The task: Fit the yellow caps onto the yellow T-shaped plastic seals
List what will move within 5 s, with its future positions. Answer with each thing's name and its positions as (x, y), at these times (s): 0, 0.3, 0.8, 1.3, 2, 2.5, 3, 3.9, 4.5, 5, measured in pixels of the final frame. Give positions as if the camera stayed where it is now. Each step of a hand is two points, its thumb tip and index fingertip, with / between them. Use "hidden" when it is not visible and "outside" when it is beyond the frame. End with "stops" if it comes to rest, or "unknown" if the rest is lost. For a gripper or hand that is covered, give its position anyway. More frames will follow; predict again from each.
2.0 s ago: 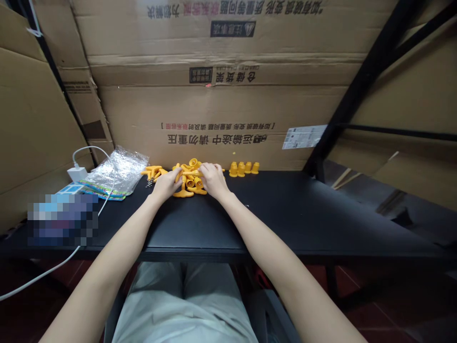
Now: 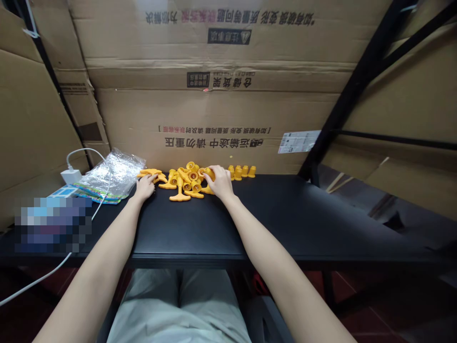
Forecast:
yellow plastic cap: (206, 172) (242, 169) (251, 178) (246, 175) stops
yellow T-shaped handle piece: (179, 195) (179, 195) (179, 195) (179, 195) (179, 195) (179, 197) (177, 197) (185, 179) (181, 177) (177, 178)
yellow plastic cap: (180, 180) (180, 180) (180, 180) (180, 180) (180, 180) (180, 180) (180, 182) (187, 161) (189, 158) (193, 171)
left hand: (152, 182)/(157, 175) (153, 181)/(157, 176) (156, 183)/(158, 176) (156, 183)/(159, 176) (160, 187)/(166, 184) (158, 188)/(163, 180) (155, 186)/(162, 177) (160, 181)/(168, 179) (183, 177)/(181, 175) (179, 177)/(176, 176)
right hand: (206, 173)/(206, 169) (238, 168)/(241, 165) (248, 181)/(251, 179) (242, 184)/(241, 180) (221, 172)/(218, 172) (188, 193)/(176, 193) (178, 197)/(174, 192) (181, 189)/(177, 179) (185, 187)/(177, 173) (197, 176)/(192, 167)

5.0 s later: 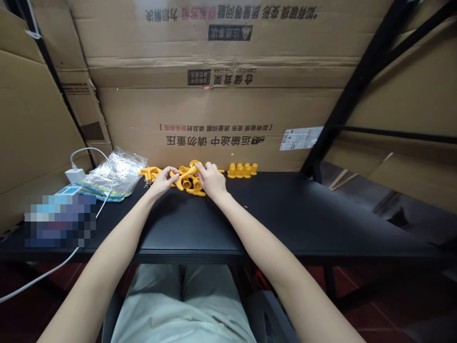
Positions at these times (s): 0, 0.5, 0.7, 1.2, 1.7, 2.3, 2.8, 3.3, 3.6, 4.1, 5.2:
yellow T-shaped handle piece: (179, 176) (177, 166) (177, 172) (178, 172) (179, 176) (179, 179) (176, 174) (158, 170) (150, 173) stops
yellow plastic cap: (195, 169) (195, 170) (195, 172) (194, 173) (194, 175) (196, 174) (200, 172) (259, 174) (257, 174) stops
left hand: (181, 175)/(178, 174) (178, 176)/(177, 161) (178, 177)/(178, 165) (178, 177)/(180, 169) (180, 180)/(180, 173) (184, 182)/(182, 178) (177, 179)/(177, 172) (160, 174)/(160, 170) (153, 176)/(156, 174) (158, 181)/(157, 172) (154, 180)/(157, 175)
right hand: (199, 174)/(194, 165) (198, 175)/(194, 166) (198, 174)/(193, 169) (196, 177)/(192, 174) (195, 179)/(191, 173) (200, 176)/(194, 174) (203, 174)/(198, 171) (256, 174)/(259, 172) (256, 181)/(258, 177) (249, 182)/(248, 179) (244, 182)/(246, 181)

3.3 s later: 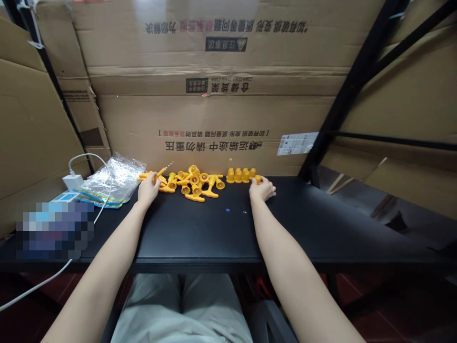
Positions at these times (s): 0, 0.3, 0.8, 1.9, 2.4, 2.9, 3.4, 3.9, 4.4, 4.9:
yellow T-shaped handle piece: (157, 175) (148, 178) (148, 177) (147, 177) (148, 176) hidden hidden hidden hidden hidden
yellow T-shaped handle piece: (167, 190) (167, 190) (167, 190) (167, 190) (167, 190) (169, 188) (168, 188) (172, 172) (185, 180) (179, 180)
yellow plastic cap: hidden hidden hidden (172, 178) (172, 178) (172, 178) (172, 178) (180, 155) (200, 174) (194, 179)
left hand: (158, 179)/(158, 175) (152, 182)/(155, 179) (157, 186)/(156, 177) (153, 185)/(155, 181) (153, 186)/(156, 185) (167, 190)/(168, 187) (173, 191)/(172, 190) (175, 180)/(178, 178) (189, 191)/(195, 187) (178, 185)/(180, 175)
right hand: (254, 179)/(257, 177) (255, 186)/(256, 182) (248, 187)/(247, 183) (243, 187)/(244, 186) (243, 187)/(244, 186) (243, 188)/(244, 186) (243, 189)/(242, 187) (229, 170)/(230, 159) (205, 176)/(197, 169) (193, 182)/(191, 180)

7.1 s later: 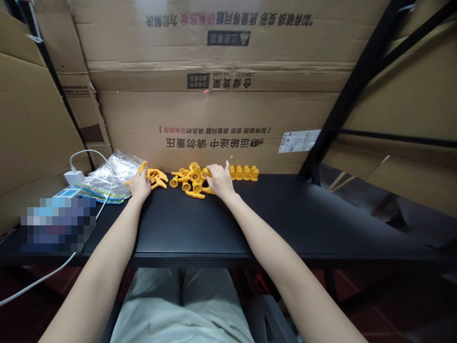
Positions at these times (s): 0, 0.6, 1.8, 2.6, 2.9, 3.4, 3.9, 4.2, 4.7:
yellow plastic cap: (206, 171) (240, 165) (239, 177) stops
yellow T-shaped handle piece: hidden (217, 175) (217, 175) (217, 175) (218, 173) (178, 161) (174, 174) (178, 178) (179, 179)
yellow plastic cap: hidden (221, 182) (221, 182) (220, 182) (221, 181) (197, 172) (193, 177) stops
left hand: (148, 180)/(148, 171) (150, 179)/(154, 175) (155, 186)/(157, 184) (157, 187)/(159, 185) (158, 186)/(160, 186) (175, 177)/(176, 162) (171, 177)/(173, 169) (177, 182)/(179, 173) (177, 183)/(179, 174)
right hand: (208, 174)/(205, 169) (236, 164)/(238, 160) (237, 185)/(235, 185) (217, 183)/(219, 177) (219, 182)/(219, 176) (201, 178)/(190, 171) (194, 183)/(188, 174) (197, 181)/(192, 177) (196, 182)/(192, 179)

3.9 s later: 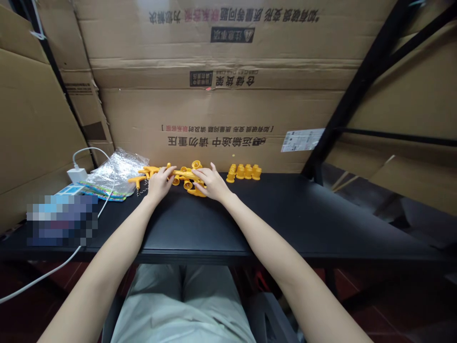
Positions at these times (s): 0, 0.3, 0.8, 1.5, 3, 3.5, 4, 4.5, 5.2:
yellow T-shaped handle piece: (176, 172) (180, 176) (181, 177) (181, 178) (150, 171) (153, 172) (152, 172) (154, 171) hidden
yellow plastic cap: (196, 175) (197, 176) (196, 177) (197, 178) (254, 163) (247, 177) (247, 175) stops
yellow T-shaped handle piece: (212, 188) (212, 188) (212, 188) (212, 188) (212, 188) (212, 188) (212, 188) (212, 188) (201, 184)
left hand: (173, 175)/(176, 167) (179, 180)/(181, 171) (179, 182)/(181, 173) (180, 182)/(181, 174) (156, 181)/(158, 179) (158, 183)/(160, 183) (158, 184)/(159, 183) (160, 187)/(162, 184) (162, 182)/(163, 181)
right hand: (196, 182)/(190, 172) (199, 179)/(194, 175) (198, 181)/(194, 177) (197, 182)/(195, 178) (249, 163)/(252, 162) (242, 181)/(242, 181) (236, 184)/(235, 182) (215, 179)/(214, 180) unknown

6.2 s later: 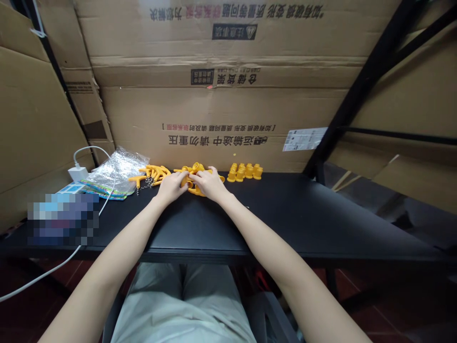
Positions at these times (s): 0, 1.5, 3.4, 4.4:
yellow T-shaped handle piece: (186, 177) (181, 177) (151, 173) (154, 170)
yellow plastic cap: (197, 176) (197, 177) (252, 176) (247, 175)
left hand: (186, 183)/(188, 174) (180, 182)/(180, 174) (159, 179)/(154, 174) (166, 183)/(169, 185)
right hand: (194, 181)/(189, 176) (198, 180)/(195, 176) (251, 181)/(253, 175) (219, 178)/(219, 175)

